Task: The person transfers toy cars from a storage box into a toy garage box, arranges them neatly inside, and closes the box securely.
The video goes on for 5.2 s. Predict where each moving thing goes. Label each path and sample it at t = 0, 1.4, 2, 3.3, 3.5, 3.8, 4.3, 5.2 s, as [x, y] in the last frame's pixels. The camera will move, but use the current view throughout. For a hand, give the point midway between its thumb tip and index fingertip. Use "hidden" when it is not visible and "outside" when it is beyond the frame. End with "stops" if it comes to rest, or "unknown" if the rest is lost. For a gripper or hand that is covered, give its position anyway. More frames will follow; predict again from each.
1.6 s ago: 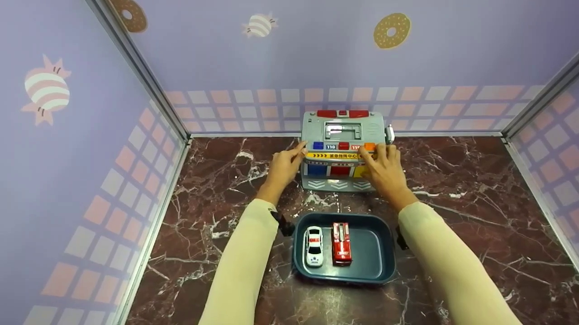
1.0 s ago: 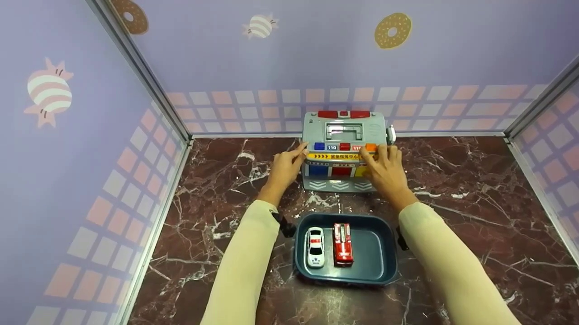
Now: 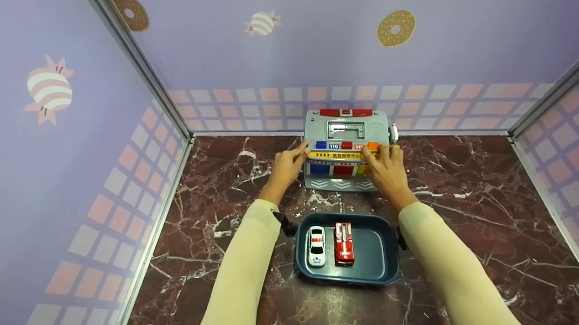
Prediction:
right hand: [361, 155] [363, 161] [361, 159] [345, 157] [348, 156] [349, 157] stops

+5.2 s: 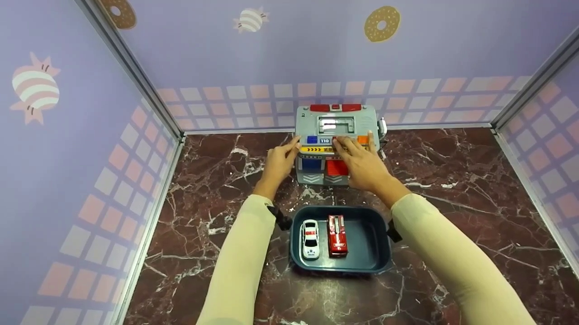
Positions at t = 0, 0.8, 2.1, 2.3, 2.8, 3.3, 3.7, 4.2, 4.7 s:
right hand: [338, 155] [346, 153] [336, 208] [333, 219] [330, 231] [328, 233] stops

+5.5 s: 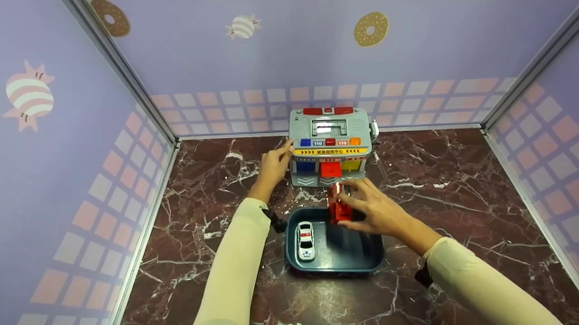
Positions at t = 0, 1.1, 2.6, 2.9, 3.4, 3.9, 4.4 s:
red toy fire truck: [340, 203] [353, 189] [339, 191] [335, 191] stops
right hand: [333, 207] [346, 191] [334, 187] [331, 187] [328, 189] stops

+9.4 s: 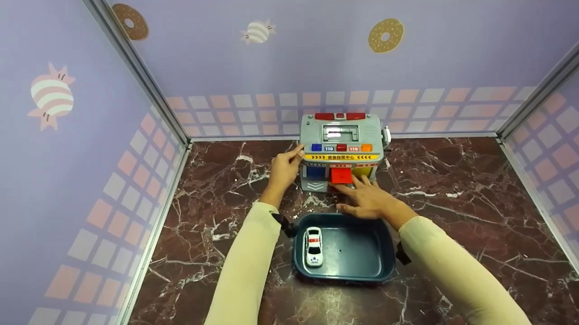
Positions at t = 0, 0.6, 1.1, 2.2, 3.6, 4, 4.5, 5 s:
right hand: [331, 190] [333, 192] [334, 191] [333, 184] [348, 182] [340, 171] [334, 163] [332, 163]

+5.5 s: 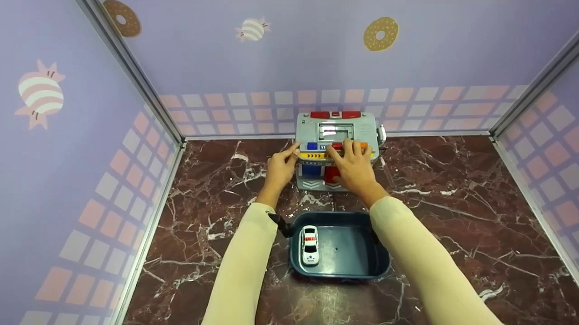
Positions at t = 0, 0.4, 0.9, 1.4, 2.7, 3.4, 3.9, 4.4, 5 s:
right hand: [327, 160] [328, 160] [328, 157] [327, 157] [327, 159] [309, 160] stops

